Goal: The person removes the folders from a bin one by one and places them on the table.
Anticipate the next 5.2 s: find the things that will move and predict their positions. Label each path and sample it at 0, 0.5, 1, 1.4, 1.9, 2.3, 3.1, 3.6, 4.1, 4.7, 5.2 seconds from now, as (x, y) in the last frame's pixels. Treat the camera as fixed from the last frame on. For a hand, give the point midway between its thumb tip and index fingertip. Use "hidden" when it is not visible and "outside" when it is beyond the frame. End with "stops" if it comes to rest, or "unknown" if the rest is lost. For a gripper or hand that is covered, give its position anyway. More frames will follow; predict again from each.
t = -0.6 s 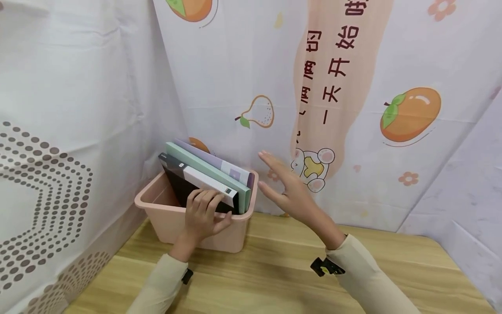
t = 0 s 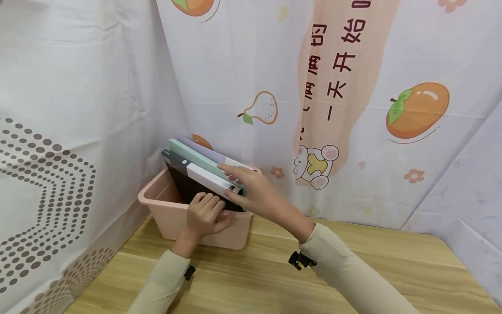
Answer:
right hand: (219, 180) (227, 183) (229, 189) (230, 189) (232, 190) (233, 189) (237, 187) (240, 184) stops

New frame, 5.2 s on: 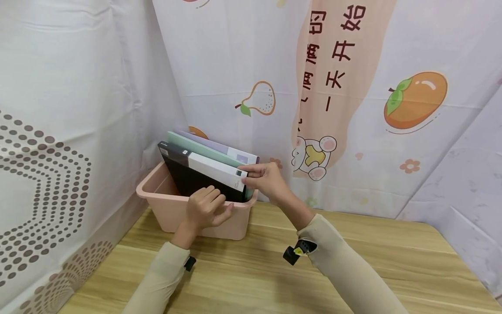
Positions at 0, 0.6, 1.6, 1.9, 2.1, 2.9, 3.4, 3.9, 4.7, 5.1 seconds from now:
black folder with white spine label: (202, 177) (200, 177) (200, 177) (200, 177) (200, 176) (205, 170) (206, 162) (205, 151) (211, 141) (213, 136)
right hand: (238, 175) (238, 176) (238, 175) (238, 174) (240, 172) (248, 162) (256, 152) (271, 147) (284, 154) (291, 153)

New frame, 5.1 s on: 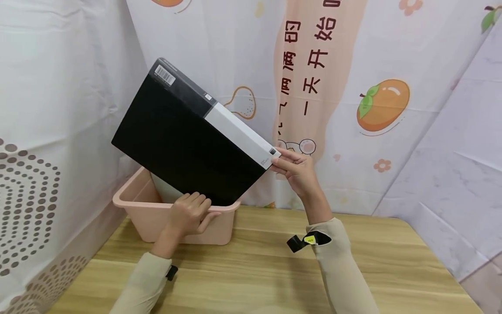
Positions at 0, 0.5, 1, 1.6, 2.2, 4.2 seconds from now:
black folder with white spine label: (194, 140) (199, 134) (207, 132) (216, 152) (229, 158) (314, 189)
right hand: (272, 156) (283, 156) (285, 131) (291, 122) (306, 131) (393, 172)

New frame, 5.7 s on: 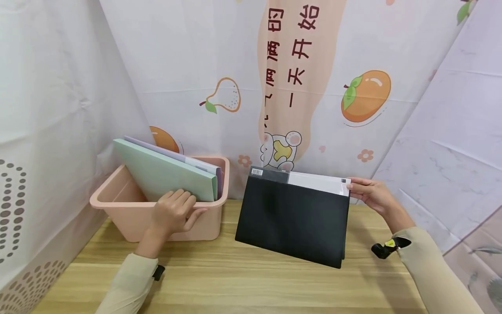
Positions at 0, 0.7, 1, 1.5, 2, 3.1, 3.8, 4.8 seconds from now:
black folder with white spine label: (294, 217) (290, 222) (286, 224) (279, 227) (274, 229) (273, 230) (275, 233) (272, 235)
right hand: (350, 184) (342, 186) (336, 187) (325, 190) (320, 192) (318, 193) (319, 196) (317, 199)

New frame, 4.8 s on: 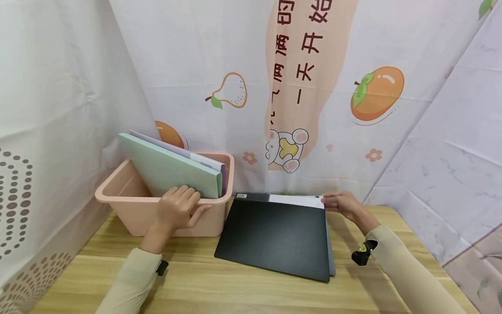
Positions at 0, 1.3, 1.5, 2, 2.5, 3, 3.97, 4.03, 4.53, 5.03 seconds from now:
right hand: (323, 199) (320, 203) (320, 203) (318, 204) (316, 206) (314, 205) stops

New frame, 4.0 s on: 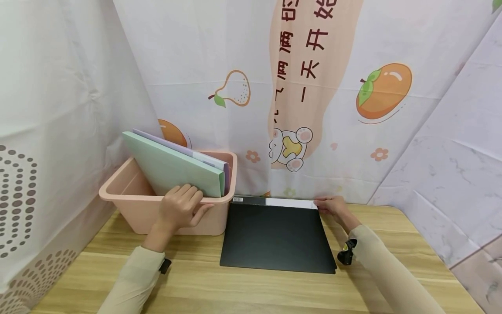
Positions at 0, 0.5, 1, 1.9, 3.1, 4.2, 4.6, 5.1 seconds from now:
right hand: (314, 202) (314, 202) (314, 203) (317, 204) (316, 204) (308, 187) (284, 163) (250, 156)

